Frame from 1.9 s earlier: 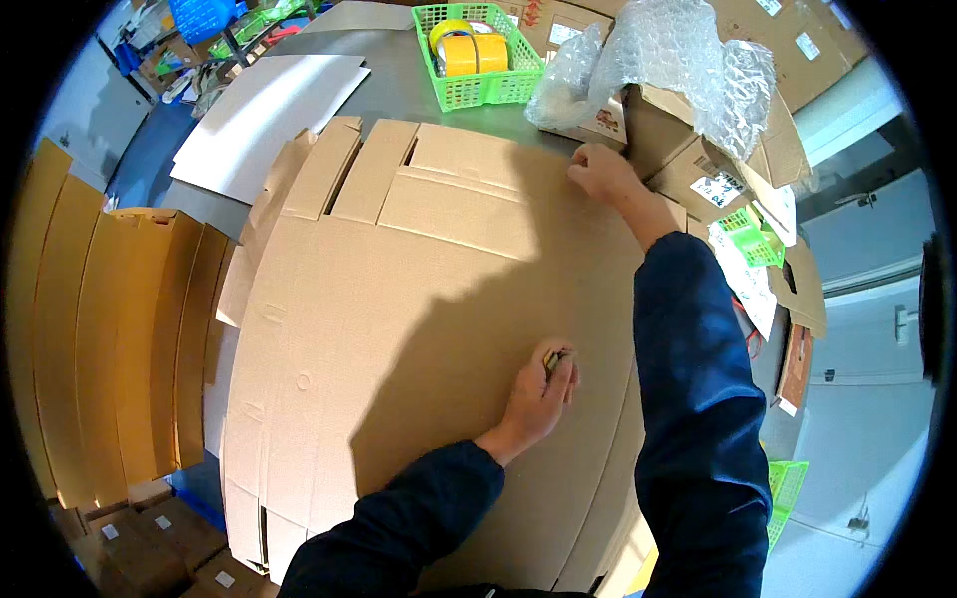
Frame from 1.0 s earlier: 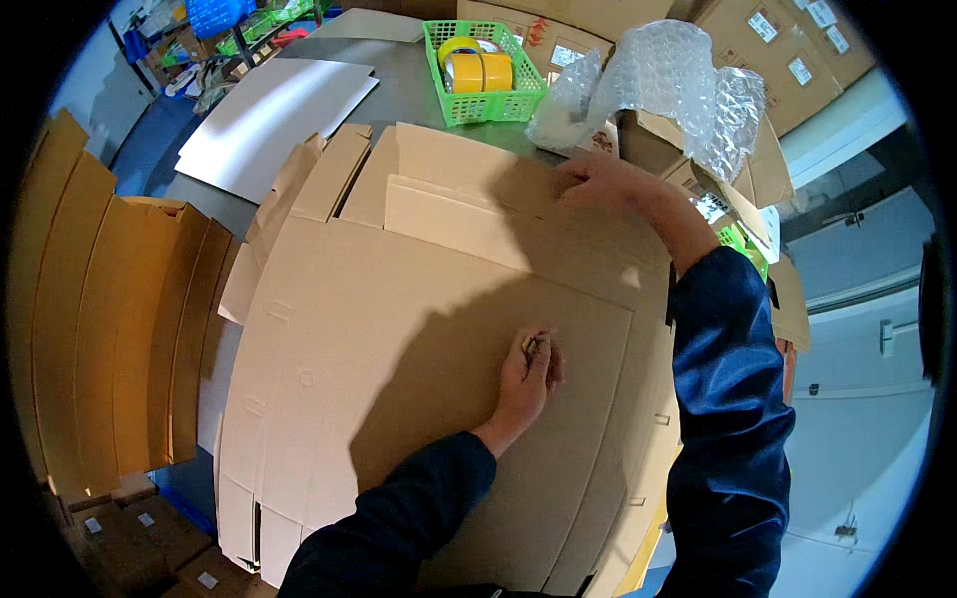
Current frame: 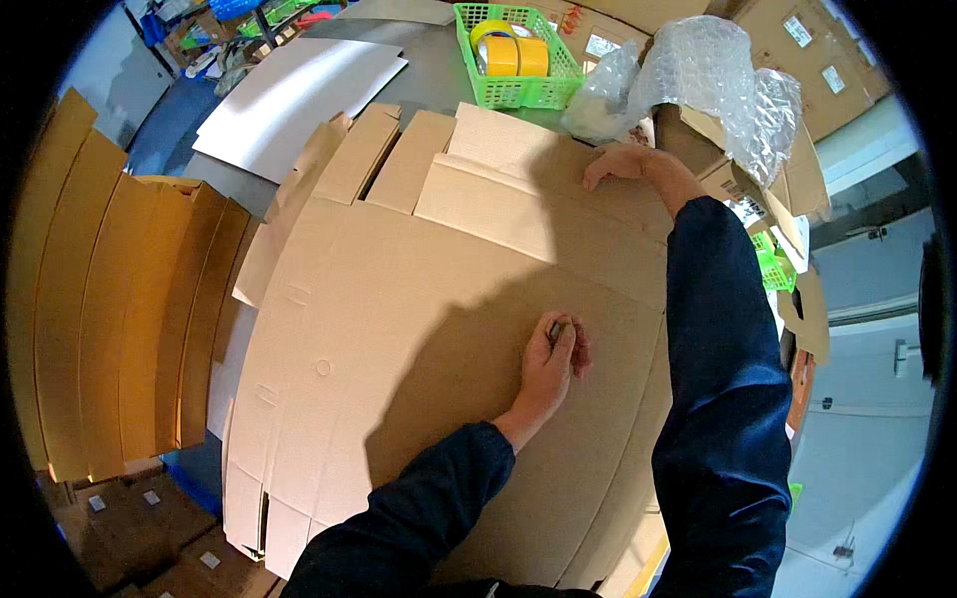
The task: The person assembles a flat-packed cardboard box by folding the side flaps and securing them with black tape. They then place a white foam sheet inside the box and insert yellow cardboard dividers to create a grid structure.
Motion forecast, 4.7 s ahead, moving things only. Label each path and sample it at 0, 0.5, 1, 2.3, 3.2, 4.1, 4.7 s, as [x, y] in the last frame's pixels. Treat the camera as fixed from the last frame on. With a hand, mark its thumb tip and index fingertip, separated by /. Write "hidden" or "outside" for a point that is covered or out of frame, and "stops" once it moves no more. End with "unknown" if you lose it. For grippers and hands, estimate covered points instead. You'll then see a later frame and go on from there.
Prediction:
brown and yellow cardboard box: [464, 344] [461, 344] [466, 343] [470, 350] stops
bunch of small cardboard scraps: [558, 332] [552, 331] [551, 330] [558, 231] [573, 219] [584, 196] [501, 178]
left hand: [569, 326]/[576, 322] [564, 324]/[573, 322] [563, 321]/[573, 321] [574, 213]/[574, 229] [565, 225]/[561, 216] [566, 217]/[572, 206] [510, 172]/[506, 171]
right hand: [599, 184]/[587, 183] [583, 188]/[588, 177] [604, 211]/[600, 175] [610, 224]/[583, 204] [610, 211]/[583, 184] [598, 200]/[580, 168] [604, 197]/[600, 156]

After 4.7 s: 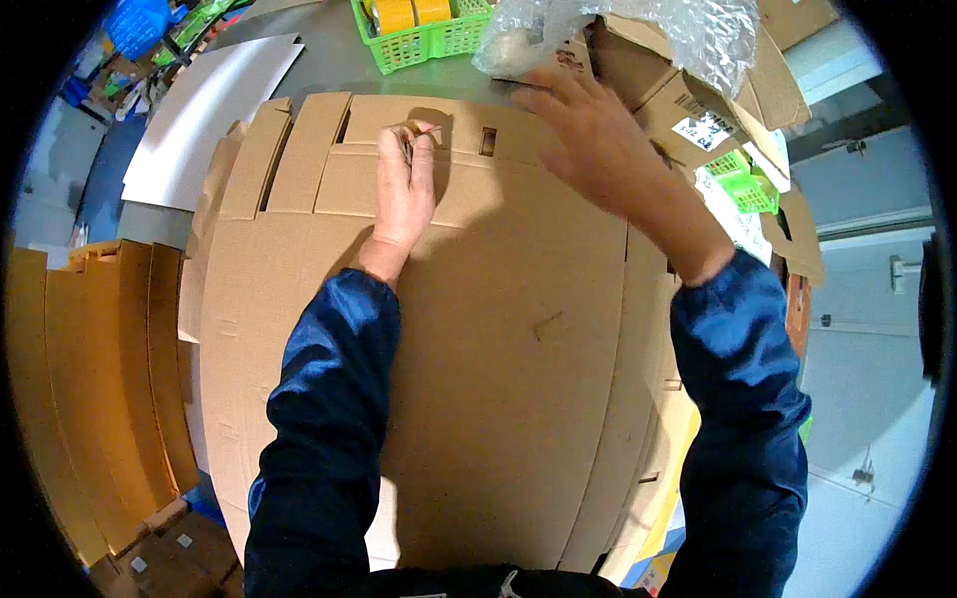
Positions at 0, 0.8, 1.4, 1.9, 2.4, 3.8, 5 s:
brown and yellow cardboard box: [449, 321] [449, 321] [449, 321] [433, 345] [455, 332] [451, 342] [446, 326]
bunch of small cardboard scraps: [408, 147] [527, 482] [775, 486] [768, 499] stops
small cardboard tab: [549, 324] hidden hidden hidden [394, 482] hidden hidden
left hand: [425, 135]/[422, 135] [554, 487]/[549, 473] [588, 592]/[601, 583] [208, 433]/[204, 419] [237, 413]/[237, 402] [220, 394]/[243, 395] [238, 323]/[246, 317]
right hand: [544, 144]/[529, 96] [565, 448]/[535, 446] [788, 487]/[781, 469] [669, 460]/[661, 444] [390, 482]/[394, 473] [241, 405]/[248, 394] [276, 334]/[287, 323]

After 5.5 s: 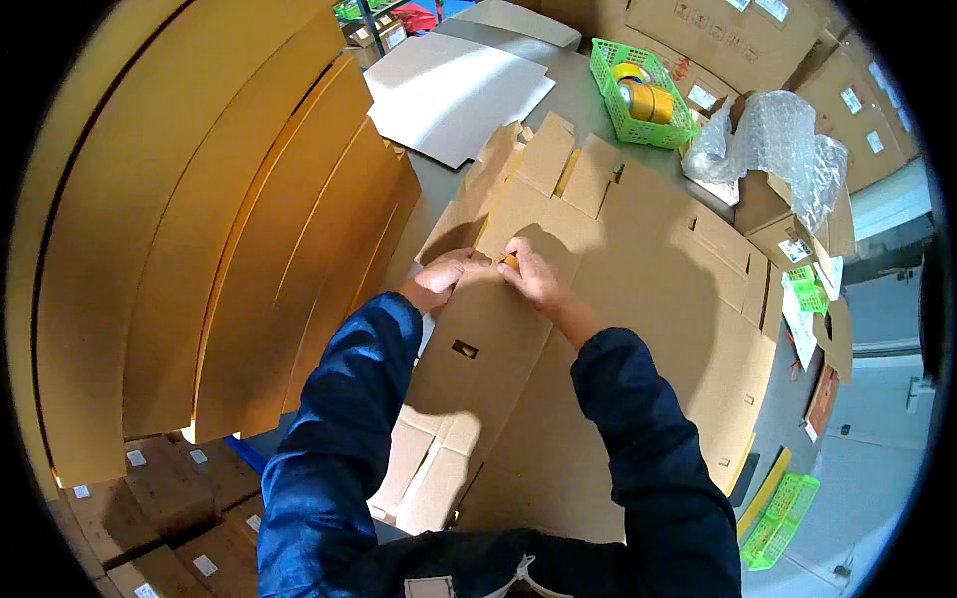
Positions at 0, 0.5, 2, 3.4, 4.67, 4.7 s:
brown and yellow cardboard box: [606, 321] [598, 315] [597, 332] [561, 402] [572, 415] [575, 415]
bunch of small cardboard scraps: [510, 263] hidden [474, 353] [544, 485] [580, 526] [577, 527]
left hand: [487, 263]/[493, 261] [481, 258]/[490, 264] [443, 331]/[452, 326] [525, 490]/[528, 475] [473, 529]/[480, 525] [482, 530]/[490, 527]
right hand: [500, 267]/[513, 250] [497, 263]/[506, 255] [483, 358]/[482, 353] [549, 451]/[531, 467] [576, 513]/[570, 520] [576, 514]/[570, 521]

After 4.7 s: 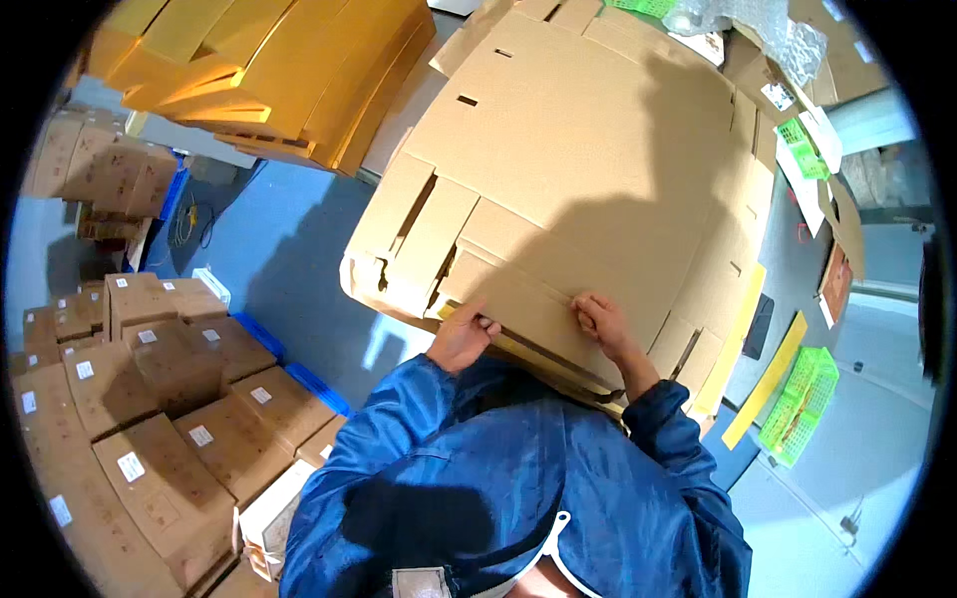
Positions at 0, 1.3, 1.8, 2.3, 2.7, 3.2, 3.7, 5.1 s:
brown and yellow cardboard box: [571, 179] [572, 181] [569, 178] [617, 198] [609, 185] [594, 179] [595, 176] [602, 185]
bunch of small cardboard scraps: [582, 315] hidden [554, 312] [644, 349] hidden hidden hidden hidden
left hand: [478, 297]/[486, 297] [532, 328]/[548, 321] [535, 321]/[552, 312] [511, 322]/[520, 316] [501, 324]/[507, 331] [444, 230]/[440, 225] [456, 136]/[422, 128] [510, 125]/[493, 102]
right hand: [580, 297]/[574, 308] [549, 330]/[566, 307] [545, 321]/[554, 306] [649, 332]/[645, 326] [816, 432]/[809, 432] [722, 281]/[733, 286] [720, 286]/[724, 290] [721, 236]/[720, 245]

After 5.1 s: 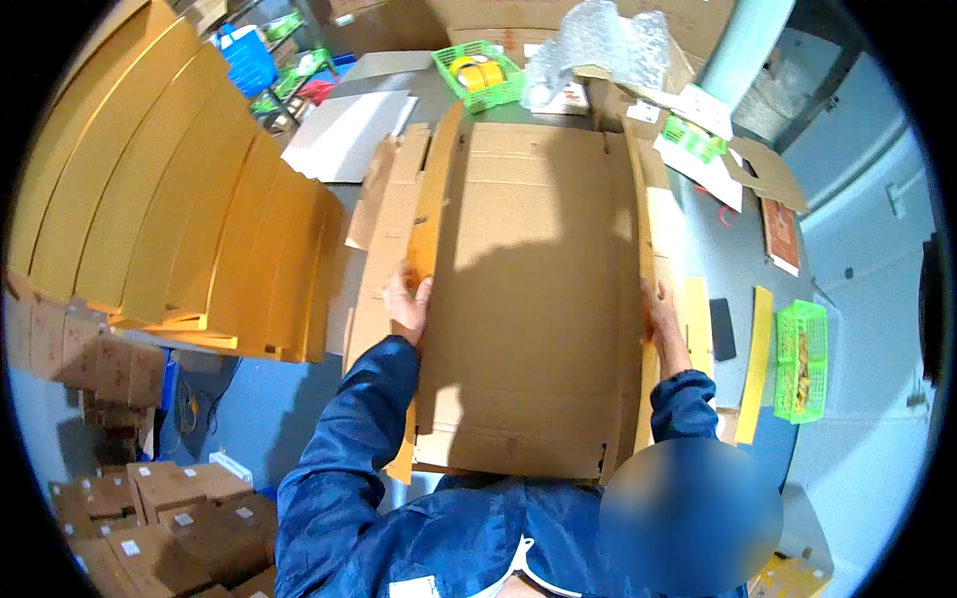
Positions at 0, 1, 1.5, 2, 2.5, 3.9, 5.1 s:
brown and yellow cardboard box: [526, 292] [527, 311] [522, 303] [524, 308] [521, 305] [516, 299] [511, 331]
left hand: [427, 280]/[406, 265] [381, 385]/[413, 375] [451, 398]/[448, 391] [460, 383]/[454, 372] [483, 395]/[474, 381] [501, 398]/[492, 380] [523, 449]/[519, 447]
right hand: [645, 281]/[651, 286] [648, 419]/[631, 395] [578, 400]/[576, 394] [596, 385]/[606, 379] [561, 410]/[565, 403] [552, 395]/[548, 383] [567, 435]/[565, 429]

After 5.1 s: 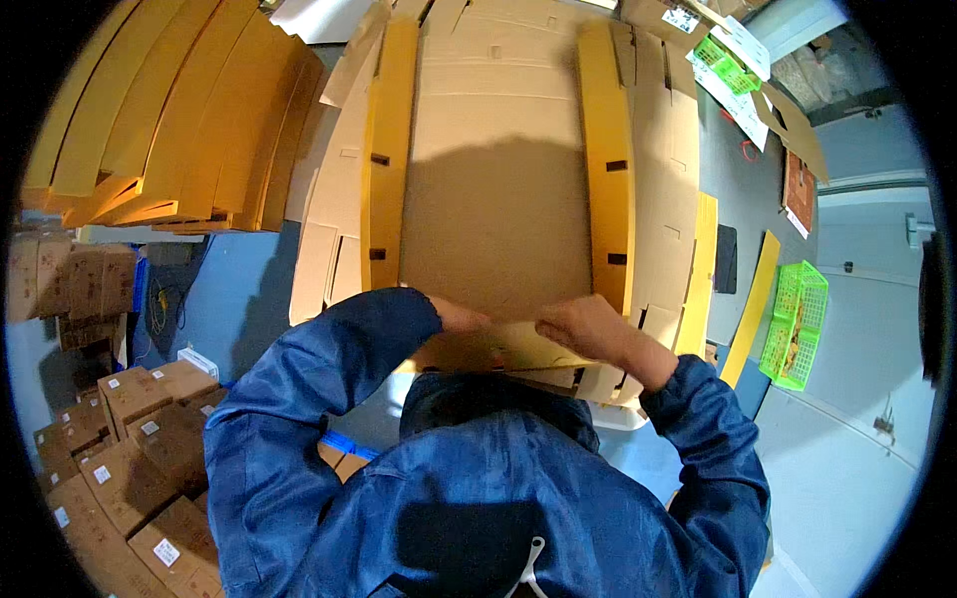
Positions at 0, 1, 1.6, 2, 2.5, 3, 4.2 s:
brown and yellow cardboard box: [496, 202] [483, 191] [490, 156] [509, 157] [553, 173] [538, 182] [546, 158]
left hand: [495, 342]/[490, 340] [421, 345]/[423, 333] [513, 370]/[528, 337] [323, 220]/[332, 189] [398, 210]/[401, 204] [428, 283]/[436, 283] [500, 272]/[501, 257]
right hand: [547, 332]/[545, 326] [596, 301]/[593, 296] [669, 190]/[661, 165] [541, 306]/[533, 299] [604, 321]/[604, 325] [589, 285]/[596, 284] [545, 275]/[554, 270]

